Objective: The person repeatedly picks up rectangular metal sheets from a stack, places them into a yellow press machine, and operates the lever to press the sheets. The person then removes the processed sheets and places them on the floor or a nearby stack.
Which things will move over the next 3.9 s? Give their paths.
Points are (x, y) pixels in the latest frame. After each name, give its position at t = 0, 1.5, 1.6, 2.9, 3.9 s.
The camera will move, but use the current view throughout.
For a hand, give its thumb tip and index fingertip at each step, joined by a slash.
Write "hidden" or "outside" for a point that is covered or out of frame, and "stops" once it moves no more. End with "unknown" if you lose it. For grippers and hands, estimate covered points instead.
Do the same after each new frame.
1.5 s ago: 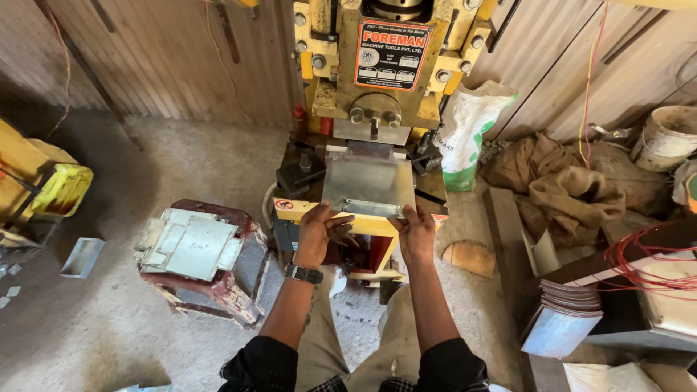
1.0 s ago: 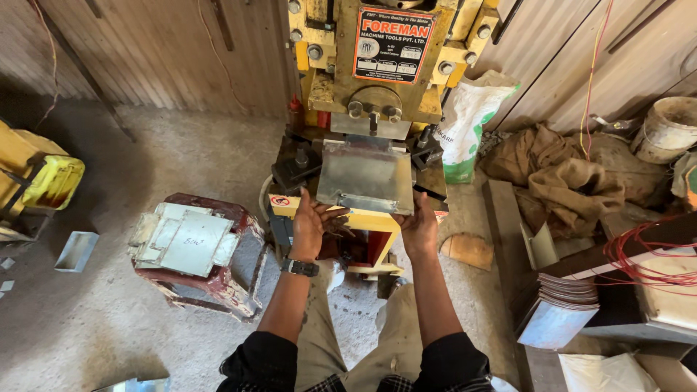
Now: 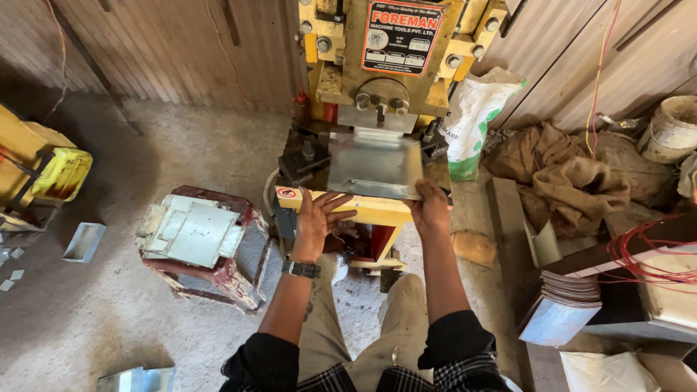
plain galvanized metal sheet: (375, 166) (368, 165) (368, 165) (372, 150) (368, 159)
left hand: (301, 188)/(340, 191) (308, 232)/(328, 235) (307, 232)/(328, 235) (305, 216)/(334, 220) (330, 175)/(324, 168)
right hand: (421, 178)/(417, 177) (368, 192)/(360, 199) (369, 194)/(360, 200) (378, 171)/(373, 179) (401, 186)/(407, 178)

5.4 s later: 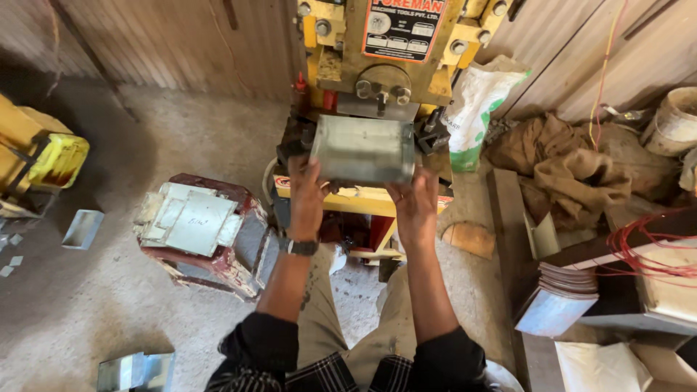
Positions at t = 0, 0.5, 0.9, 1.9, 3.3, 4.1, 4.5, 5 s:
plain galvanized metal sheet: (364, 149) (301, 212) (188, 342) outside outside hidden hidden hidden
galvanized metal sheet with black handwriting: (197, 220) (197, 220) (197, 220) (197, 220) (185, 215) (355, 192) (370, 174) (367, 170)
left hand: (316, 167)/(313, 159) (257, 246)/(246, 224) (163, 347)/(152, 358) (171, 318)/(182, 328) (189, 223)/(190, 230) (309, 222)/(315, 219) (328, 192)/(324, 194) (317, 191)/(323, 192)
right hand: (416, 181)/(417, 169) (360, 222)/(356, 214) (418, 208)/(411, 204) (439, 227)/(436, 227) (431, 243)/(429, 242) (403, 237)/(395, 230) (414, 211)/(409, 207) (410, 208)/(403, 203)

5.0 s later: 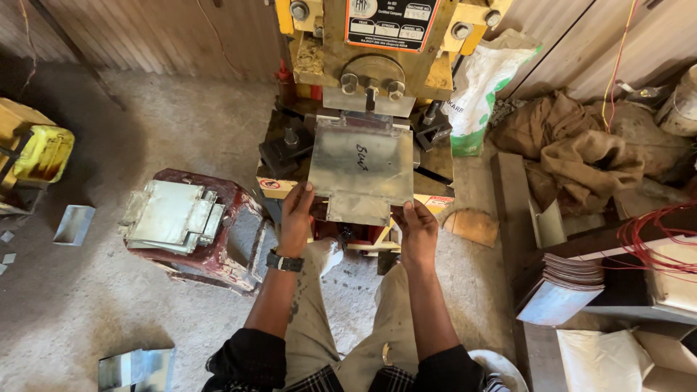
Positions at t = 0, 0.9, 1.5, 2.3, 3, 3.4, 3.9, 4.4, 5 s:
galvanized metal sheet with black handwriting: (362, 166) (364, 156) (394, 210) (363, 161) (364, 158) (364, 156) (379, 175) (364, 153) (365, 154)
left hand: (308, 189)/(316, 189) (357, 195)/(364, 208) (327, 204)/(335, 198) (311, 182)/(317, 181) (290, 174)/(319, 173) (299, 182)/(329, 187) (313, 230)/(331, 225) (305, 240)/(315, 231) (307, 245)/(319, 236)
right hand: (409, 205)/(401, 200) (438, 197)/(399, 191) (474, 218)/(432, 209) (414, 179)/(413, 167) (448, 186)/(412, 172) (426, 176)/(410, 172) (396, 208)/(387, 207) (373, 186)/(365, 190) (374, 183)/(366, 195)

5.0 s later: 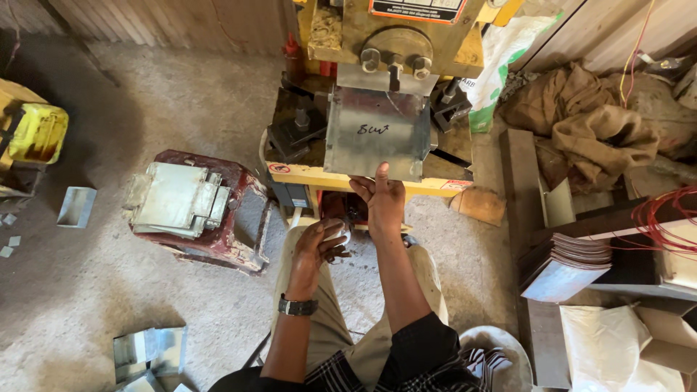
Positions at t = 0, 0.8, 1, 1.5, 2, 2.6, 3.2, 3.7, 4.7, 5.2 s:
galvanized metal sheet with black handwriting: (377, 134) (386, 113) (378, 130) (362, 171) (378, 129) (376, 126) (378, 121) (379, 113) (179, 360) outside
left hand: (318, 228)/(329, 219) (324, 227)/(337, 220) (325, 230)/(338, 222) (279, 173)/(323, 166) (357, 146)/(355, 143) (327, 151)/(321, 152) (325, 147)/(317, 147) (351, 140)/(327, 113) (140, 366)/(119, 387) outside
right hand: (386, 165)/(377, 176) (389, 162)/(375, 151) (387, 156)/(372, 165) (407, 175)/(410, 180) (431, 168)/(422, 150) (418, 160)/(422, 161) (420, 158)/(423, 159) (406, 153)/(431, 125) (448, 206)/(440, 209) (441, 195)/(434, 197)

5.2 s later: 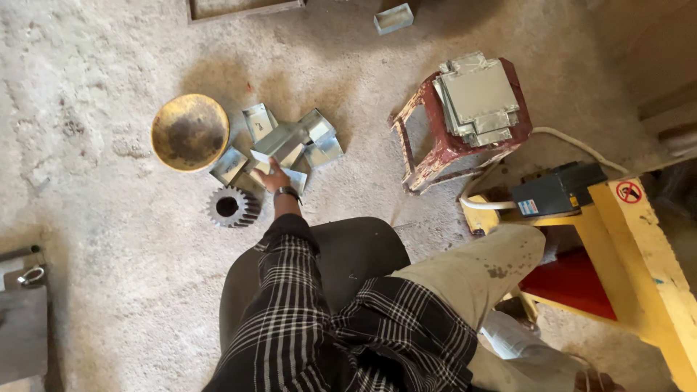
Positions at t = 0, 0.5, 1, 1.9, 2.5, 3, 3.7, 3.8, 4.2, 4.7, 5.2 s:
galvanized metal sheet with black handwriting: (279, 142) (261, 161) (261, 161) (261, 161) (261, 161) hidden hidden hidden hidden hidden hidden
plain galvanized metal sheet with tabs: (478, 95) (478, 95) (477, 93) (473, 118) (619, 260) (687, 291) (686, 283) (686, 284) outside outside (663, 291)
left hand: (263, 141)/(254, 153) (382, 143)/(376, 151) (459, 115)/(447, 124) (459, 129)/(456, 123) (536, 229)/(552, 221) (591, 238)/(593, 241) (583, 198)/(592, 227) (579, 195)/(592, 227) (605, 258)/(616, 271) (628, 289)/(636, 295) (588, 212)/(596, 229)
right hand: (619, 364)/(607, 354) (601, 379)/(591, 368) (579, 387)/(569, 376) (564, 391)/(562, 386) (583, 334)/(586, 315) (634, 342)/(636, 333) (673, 368)/(651, 327) (675, 373)/(650, 326) outside/(663, 327) outside/(687, 370) (641, 346)/(650, 338)

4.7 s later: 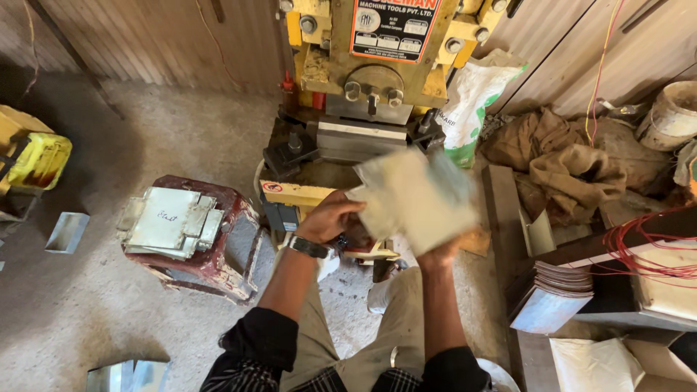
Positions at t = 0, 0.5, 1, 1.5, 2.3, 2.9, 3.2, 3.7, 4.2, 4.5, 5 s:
plain galvanized metal sheet with tabs: (418, 199) (365, 186) (361, 169) (361, 168) (390, 166) (368, 166) (363, 158) stops
left hand: (360, 202)/(369, 197) (300, 194)/(319, 192) (315, 183)/(322, 186) (286, 176)/(325, 176) (305, 214)/(340, 209) (317, 236)/(340, 236) (316, 239)/(337, 238) (317, 242)/(338, 241) (319, 241)/(341, 243) (318, 242)/(341, 243) (321, 237)/(345, 238)
right hand: (458, 209)/(426, 193) (407, 209)/(406, 199) (425, 191)/(395, 183) (443, 189)/(394, 178) (427, 194)/(424, 188) (374, 202)/(364, 212) (366, 189)/(360, 209) (369, 188)/(358, 200) (362, 186)/(349, 198) (365, 186)/(351, 192) (368, 176)/(355, 182)

